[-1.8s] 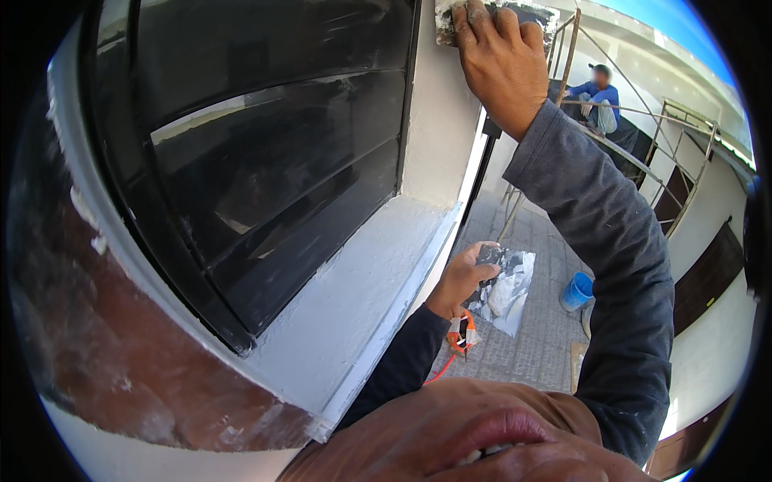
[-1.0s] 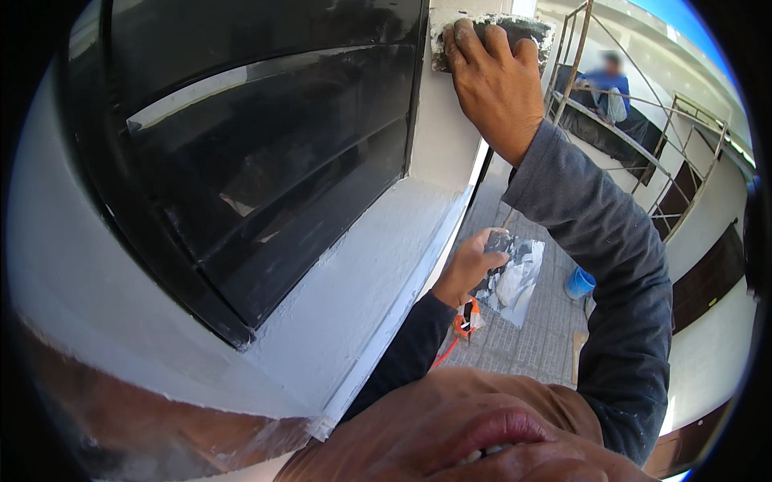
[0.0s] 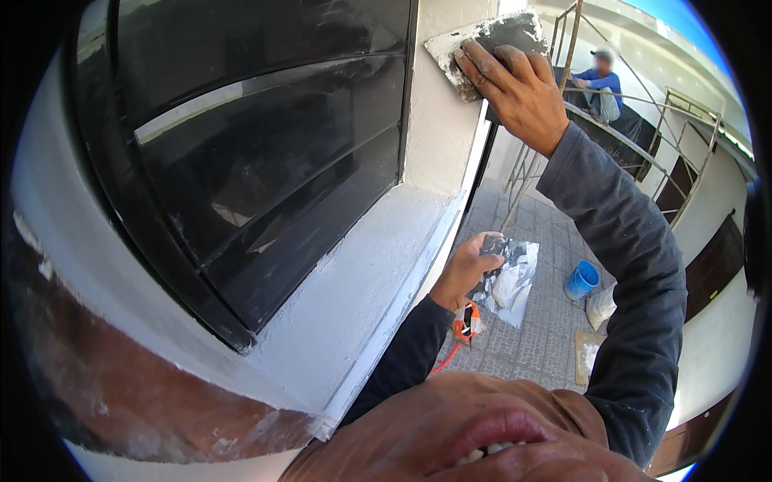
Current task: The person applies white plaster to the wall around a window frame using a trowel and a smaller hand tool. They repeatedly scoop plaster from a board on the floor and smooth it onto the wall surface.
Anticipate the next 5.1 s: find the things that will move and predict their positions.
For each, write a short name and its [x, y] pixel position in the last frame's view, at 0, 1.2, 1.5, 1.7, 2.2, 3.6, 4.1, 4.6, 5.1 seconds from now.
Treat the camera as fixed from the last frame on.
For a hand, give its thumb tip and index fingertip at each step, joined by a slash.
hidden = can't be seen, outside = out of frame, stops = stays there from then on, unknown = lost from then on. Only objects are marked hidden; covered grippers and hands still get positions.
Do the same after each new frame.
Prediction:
metal scraper blade with plaster-crusted edges: [486, 53] [475, 67] [468, 141] [489, 196] [560, 261] [490, 18] [461, 133] [510, 315] [559, 215]
metal plate loaded with white plaster: [504, 278] [505, 278] [502, 288] [501, 275] [487, 249] [439, 339] [439, 340] [453, 325] [449, 352]
left hand: [498, 259]/[502, 240] [498, 259]/[501, 239] [497, 259]/[499, 241] [495, 251]/[502, 235] [479, 242]/[492, 230] [431, 326]/[430, 300] [431, 326]/[431, 301] [442, 309]/[449, 287] [433, 337]/[433, 306]
right hand: [494, 81]/[455, 55] [459, 90]/[432, 56] [457, 165]/[432, 132] [512, 230]/[488, 192] [577, 274]/[562, 253] [445, 36]/[441, 14] [450, 165]/[427, 137] [530, 327]/[511, 319] [580, 231]/[567, 224]

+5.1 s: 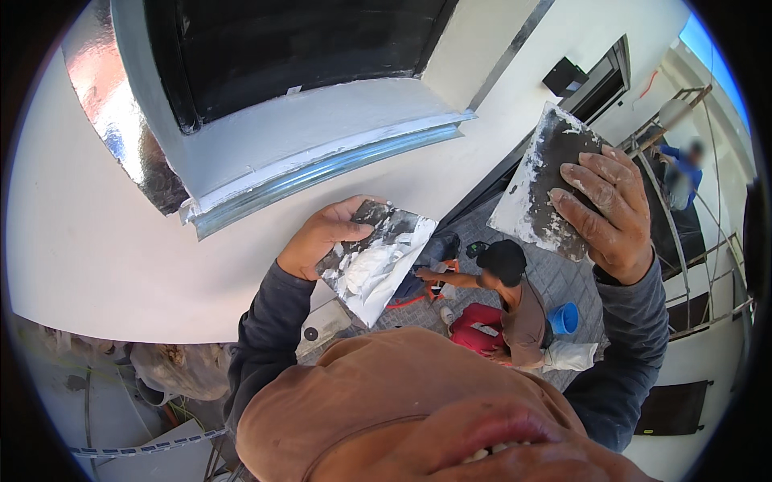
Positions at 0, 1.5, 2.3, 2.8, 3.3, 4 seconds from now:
metal scraper blade with plaster-crusted edges: [555, 181] [480, 84] [497, 45] [535, 9] [606, 81] [629, 105]
metal plate loaded with white plaster: [375, 259] [351, 256] stops
left hand: [367, 231]/[388, 207] [353, 245]/[373, 218] [352, 243]/[372, 216] stops
right hand: [571, 217]/[557, 193] [498, 85]/[471, 81] [521, 50]/[500, 44] [555, 4]/outside [623, 108]/[610, 60] [657, 154]/[650, 111]

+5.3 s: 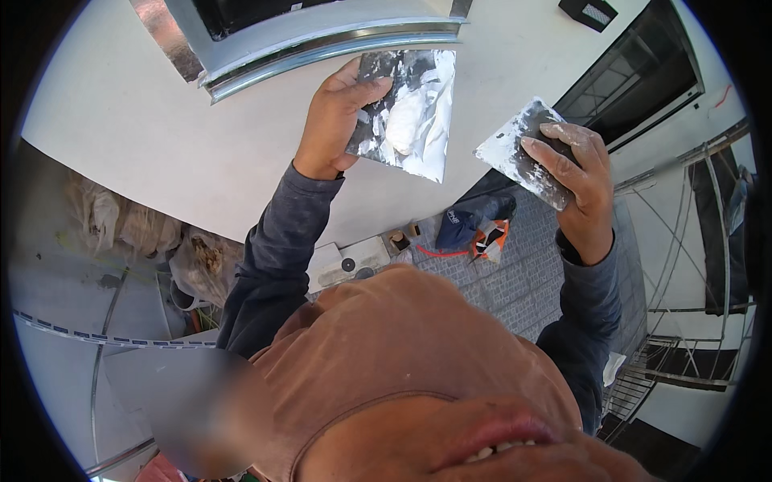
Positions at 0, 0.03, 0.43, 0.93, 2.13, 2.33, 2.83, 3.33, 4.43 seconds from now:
metal scraper blade with plaster-crusted edges: [531, 152] [526, 149] [488, 128] [501, 128] [544, 63] [580, 23] hidden hidden hidden
metal plate loaded with white plaster: [404, 111] [406, 112] [417, 108] [426, 91] [411, 4] [395, 57] [393, 122] [384, 128] [386, 128]
left hand: [382, 79]/[395, 61] [386, 79]/[398, 59] [406, 80]/[418, 61] [404, 75]/[422, 60] outside [386, 24]/[412, 10] [402, 111]/[422, 107] [392, 118]/[414, 110] [393, 117]/[411, 111]
right hand: [552, 168]/[533, 139] [556, 167]/[531, 137] [521, 141]/[486, 126] [520, 160]/[494, 120] [601, 87]/[555, 48] [611, 74]/[592, 20] unknown

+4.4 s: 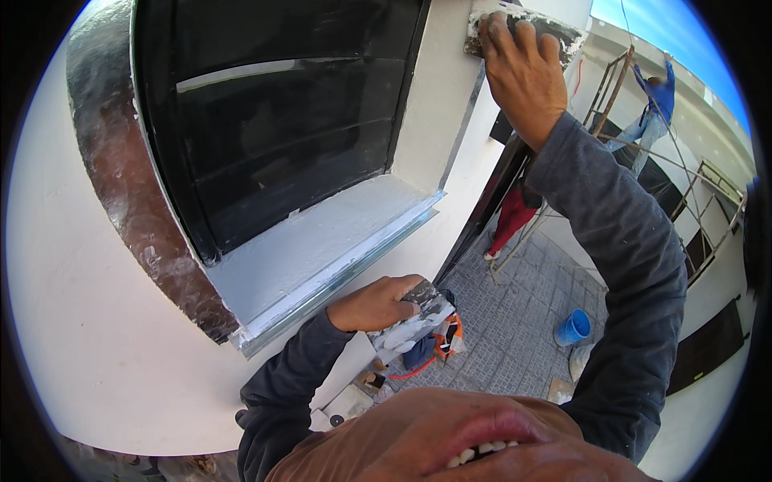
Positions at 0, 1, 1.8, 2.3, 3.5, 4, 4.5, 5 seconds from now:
metal scraper blade with plaster-crusted edges: [525, 34] [495, 134] [557, 287] [563, 276] [519, 35] [519, 39] [518, 46] [511, 32]
metal plate loaded with white plaster: [409, 319] [419, 314] [477, 285] [454, 281] [392, 308] stops
left hand: [415, 309]/[422, 295] [417, 299]/[429, 276] [462, 263]/[469, 245] [442, 263]/[454, 256] [398, 296]/[402, 279] stops
right hand: [507, 57]/[487, 18] [527, 166]/[504, 129] [578, 280]/[559, 283] [578, 289]/[565, 269] [493, 62]/[486, 27] [495, 64]/[487, 24] [501, 65]/[473, 27] [484, 51]/[476, 14]

